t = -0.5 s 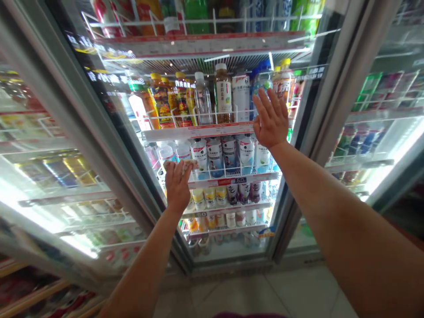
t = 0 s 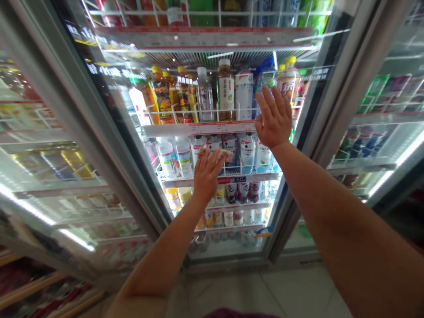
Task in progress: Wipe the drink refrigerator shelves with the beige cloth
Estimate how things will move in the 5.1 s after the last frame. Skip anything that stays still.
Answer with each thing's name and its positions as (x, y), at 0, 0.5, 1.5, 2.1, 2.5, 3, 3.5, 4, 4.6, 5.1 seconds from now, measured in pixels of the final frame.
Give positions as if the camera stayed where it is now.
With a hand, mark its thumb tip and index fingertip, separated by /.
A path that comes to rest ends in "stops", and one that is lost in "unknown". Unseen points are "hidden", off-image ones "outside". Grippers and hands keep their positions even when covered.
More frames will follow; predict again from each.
beige cloth: (217, 155) (233, 142) (204, 163) (189, 184) (163, 178) (160, 182) (187, 167) (203, 169) (213, 167) (232, 160)
left hand: (214, 170)/(227, 158) (233, 160)/(244, 149) (204, 177)/(216, 166) (188, 190)/(197, 179) (169, 189)/(170, 176) (167, 190)/(165, 177) (184, 176)/(192, 163) (196, 176)/(210, 164) (205, 177)/(216, 165) (229, 170)/(236, 161)
right hand: (260, 117)/(256, 95) (260, 117)/(255, 94) (260, 117)/(255, 95) (260, 117)/(256, 95) (260, 118)/(256, 95) (260, 118)/(255, 95) (260, 117)/(255, 95) (259, 118)/(256, 95) (260, 162)/(261, 146) (262, 162)/(266, 147)

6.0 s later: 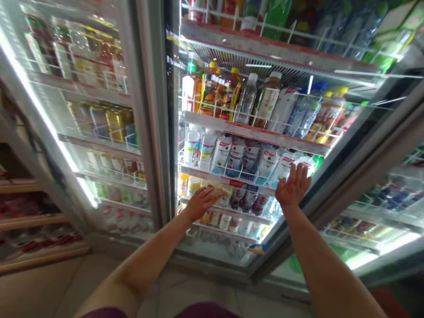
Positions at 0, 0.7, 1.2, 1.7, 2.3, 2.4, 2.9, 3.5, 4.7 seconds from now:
beige cloth: (219, 193) (181, 160) (225, 156) (254, 174) (254, 205) (254, 204) (231, 185) (201, 163) (290, 195)
left hand: (214, 194)/(223, 192) (185, 175)/(188, 165) (220, 173)/(226, 163) (249, 187)/(259, 181) (252, 207)/(261, 206) (251, 207)/(259, 207) (225, 188)/(234, 187) (196, 176)/(203, 170) (199, 177)/(199, 163)
right hand: (282, 178)/(294, 165) (281, 178)/(292, 164) (281, 177)/(288, 164) (280, 177)/(285, 163) (281, 177)/(286, 163) (280, 177)/(286, 163) (280, 177)/(286, 163) (280, 177)/(287, 164) (285, 205)/(298, 190)

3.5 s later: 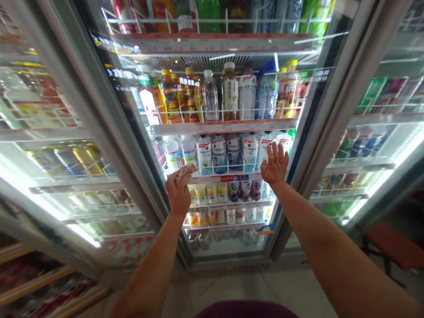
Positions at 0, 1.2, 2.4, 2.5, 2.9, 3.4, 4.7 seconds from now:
beige cloth: (186, 171) (278, 174) (267, 185) (272, 186) (269, 194) (292, 157) (258, 150)
left hand: (186, 186)/(191, 177) (189, 185)/(185, 172) (190, 186)/(184, 175) stops
right hand: (263, 161)/(266, 147) (276, 184)/(283, 167) (273, 181)/(267, 174) (279, 174)/(274, 165) (263, 193)/(279, 186) (287, 158)/(290, 148) (261, 159)/(258, 147)

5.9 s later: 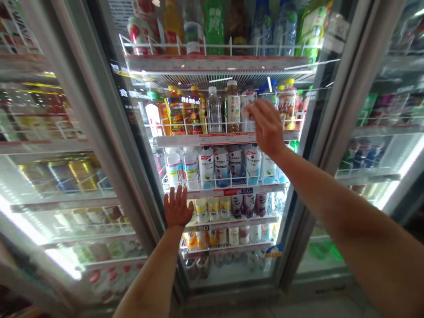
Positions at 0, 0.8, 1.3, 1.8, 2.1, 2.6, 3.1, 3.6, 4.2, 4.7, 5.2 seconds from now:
beige cloth: (253, 111) (217, 97) (186, 130) (181, 122) (176, 115) (163, 141) (197, 127) (253, 105) (292, 110) (286, 148) (276, 166)
right hand: (258, 121)/(247, 109) (220, 108)/(210, 88) (192, 132)/(171, 125) (192, 123)/(172, 119) (183, 118)/(167, 110) (164, 134)/(148, 131) (209, 124)/(198, 126) (260, 113)/(248, 102) (291, 125)/(286, 110) (287, 158)/(282, 144) (267, 176)/(264, 163)

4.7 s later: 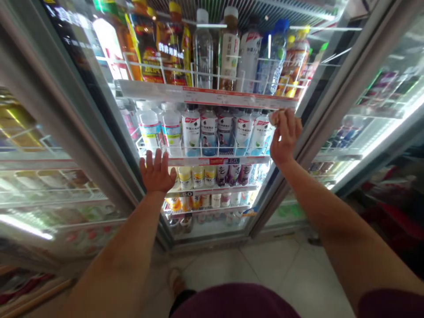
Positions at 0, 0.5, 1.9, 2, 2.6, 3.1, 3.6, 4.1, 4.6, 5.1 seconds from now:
beige cloth: (281, 118) (267, 137) (248, 151) (248, 149) (249, 114) (213, 128) (210, 99) (210, 96) (247, 33) (250, 31)
left hand: (175, 169)/(166, 153) (178, 169)/(168, 153) (177, 169)/(166, 152) (177, 169)/(166, 152) (178, 169)/(166, 152) (178, 169)/(166, 152) (177, 169)/(164, 153) (168, 139)/(156, 116) (171, 124)/(160, 101) (170, 124)/(161, 102)
right hand: (279, 129)/(277, 114) (255, 148)/(254, 134) (238, 162)/(230, 155) (238, 161)/(231, 153) (234, 132)/(223, 118) (203, 140)/(187, 130) (205, 120)/(185, 110) (201, 120)/(184, 107) (238, 57)/(226, 22) (228, 53)/(213, 25)

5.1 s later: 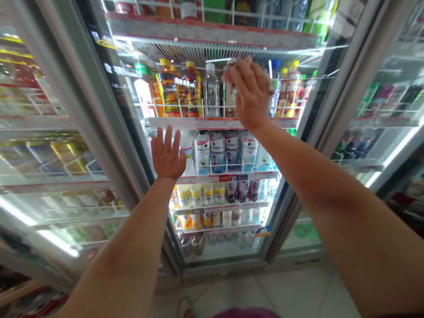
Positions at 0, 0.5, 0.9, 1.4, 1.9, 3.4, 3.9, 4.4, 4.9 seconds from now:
beige cloth: (246, 76) (238, 97) (241, 87) (242, 85) (248, 74) (287, 73) (289, 87) (261, 104) (231, 103)
right hand: (231, 93)/(219, 75) (233, 104)/(218, 93) (233, 104)/(218, 94) (236, 100)/(220, 87) (248, 86)/(239, 70) (279, 92)/(279, 67) (283, 102)/(282, 85) (260, 120)/(250, 104) (225, 114)/(209, 103)

